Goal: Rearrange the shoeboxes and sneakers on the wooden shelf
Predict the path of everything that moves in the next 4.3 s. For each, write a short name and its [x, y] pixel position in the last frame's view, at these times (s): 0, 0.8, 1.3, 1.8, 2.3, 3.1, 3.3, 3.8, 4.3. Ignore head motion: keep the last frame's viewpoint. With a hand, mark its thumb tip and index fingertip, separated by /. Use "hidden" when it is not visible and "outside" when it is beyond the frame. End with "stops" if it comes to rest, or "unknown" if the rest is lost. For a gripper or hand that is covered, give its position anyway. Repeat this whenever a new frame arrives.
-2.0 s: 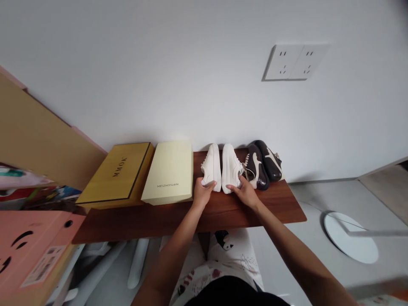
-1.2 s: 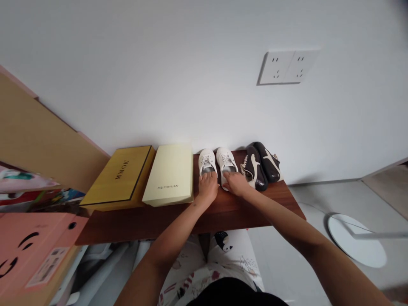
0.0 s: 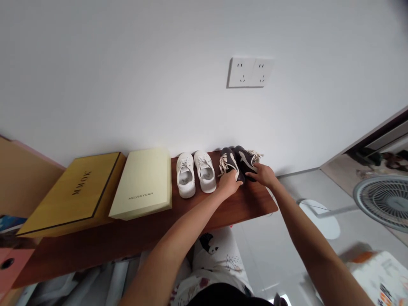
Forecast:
yellow shoebox: [80, 193] [80, 193] [80, 193] [75, 197] [50, 198] [92, 192] [87, 192] stops
left hand: [241, 184]/[236, 178] [236, 179]/[236, 173] [189, 235]/[193, 223] [60, 236]/[58, 238] [54, 224]/[40, 229] [99, 230]/[97, 231] [91, 235]/[83, 230] [193, 186]/[194, 182] [186, 188]/[180, 182]
right hand: [246, 173]/[252, 172] [243, 177]/[244, 171] [190, 239]/[191, 236] [153, 215]/[156, 215] [141, 207]/[152, 203] [140, 224]/[134, 222] [149, 232]/[143, 227] [204, 181]/[213, 176] [218, 183]/[219, 184]

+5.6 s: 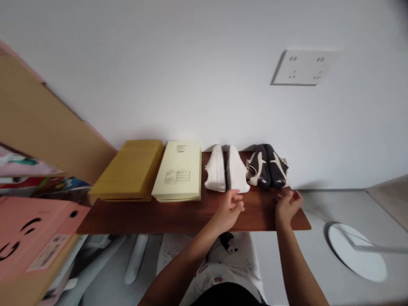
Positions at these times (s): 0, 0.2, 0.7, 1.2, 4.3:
yellow shoebox: [130, 170] [130, 170] [130, 170] [129, 172] [121, 172]
left hand: [243, 203]/[240, 193] [190, 217]/[194, 215] [93, 212]/[96, 210] [76, 186]/[99, 184] [94, 190]/[90, 188]
right hand: [290, 191]/[295, 191] [257, 210]/[262, 206] [134, 226]/[145, 211] [128, 187]/[145, 184] [125, 190]/[141, 183]

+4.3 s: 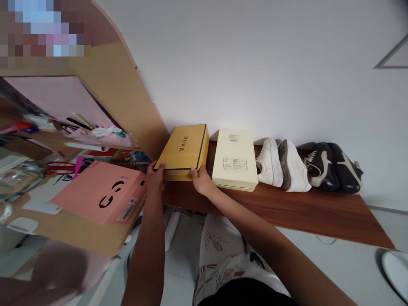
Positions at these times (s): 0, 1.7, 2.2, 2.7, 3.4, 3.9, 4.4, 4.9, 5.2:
right hand: [191, 168]/[198, 164] [256, 179]/[248, 173] [248, 170]/[243, 162] unknown

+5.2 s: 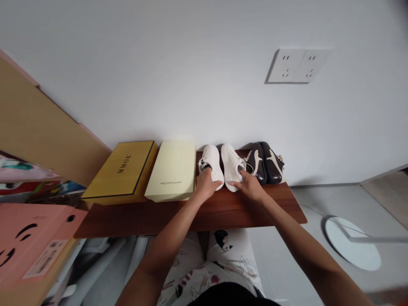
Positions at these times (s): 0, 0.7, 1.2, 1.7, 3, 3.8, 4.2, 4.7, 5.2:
yellow shoebox: [123, 172] [123, 172] [123, 172] [123, 172] [123, 172] [123, 173] [114, 171] [124, 176] [127, 173]
cream shoebox: [173, 170] [173, 170] [173, 170] [173, 170] [173, 170] [175, 172] [173, 174] [178, 177] [179, 174]
left hand: [221, 183]/[214, 177] [217, 185]/[216, 179] [258, 183]/[251, 167] [263, 185]/[259, 175] [264, 179]/[267, 172] [108, 201]/[103, 204] [97, 192]/[90, 191] [132, 210]/[134, 206] [132, 205]/[133, 207]

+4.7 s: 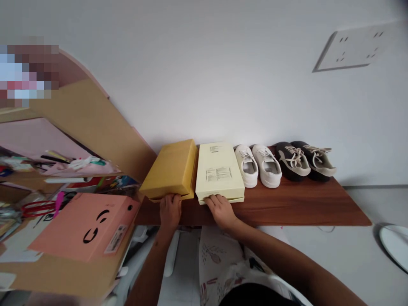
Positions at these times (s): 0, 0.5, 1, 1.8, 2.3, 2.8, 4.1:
cream shoebox: [219, 172] [217, 169] [215, 166] stops
white sneaker: [247, 166] [247, 166] [247, 166] [247, 160] [253, 163] [252, 160] [255, 160]
white sneaker: [267, 166] [267, 166] [267, 166] [269, 162] [277, 164] [273, 161] [278, 165]
black sneaker with cream stripe: [292, 161] [292, 161] [292, 161] [292, 161] [292, 161] [292, 161] [304, 158]
left hand: [180, 201]/[181, 198] [179, 197]/[179, 199] [187, 198]/[181, 195] [259, 174]/[259, 171] [246, 175]/[244, 175] [251, 178]/[243, 171] [309, 173]/[296, 165]
right hand: [209, 204]/[205, 202] [209, 201]/[204, 200] [206, 200]/[202, 197] [270, 175]/[276, 171] [288, 180]/[284, 180] [282, 175]/[279, 175] [345, 173]/[346, 172]

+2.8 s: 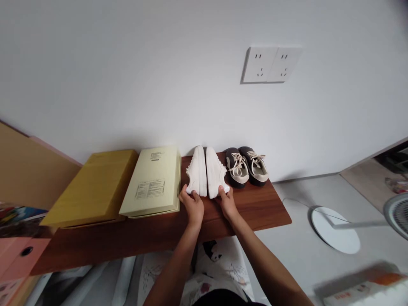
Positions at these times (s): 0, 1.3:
left hand: [194, 193]/[186, 185] [241, 186]/[234, 176]
right hand: [222, 188]/[223, 186] [274, 180]/[278, 177]

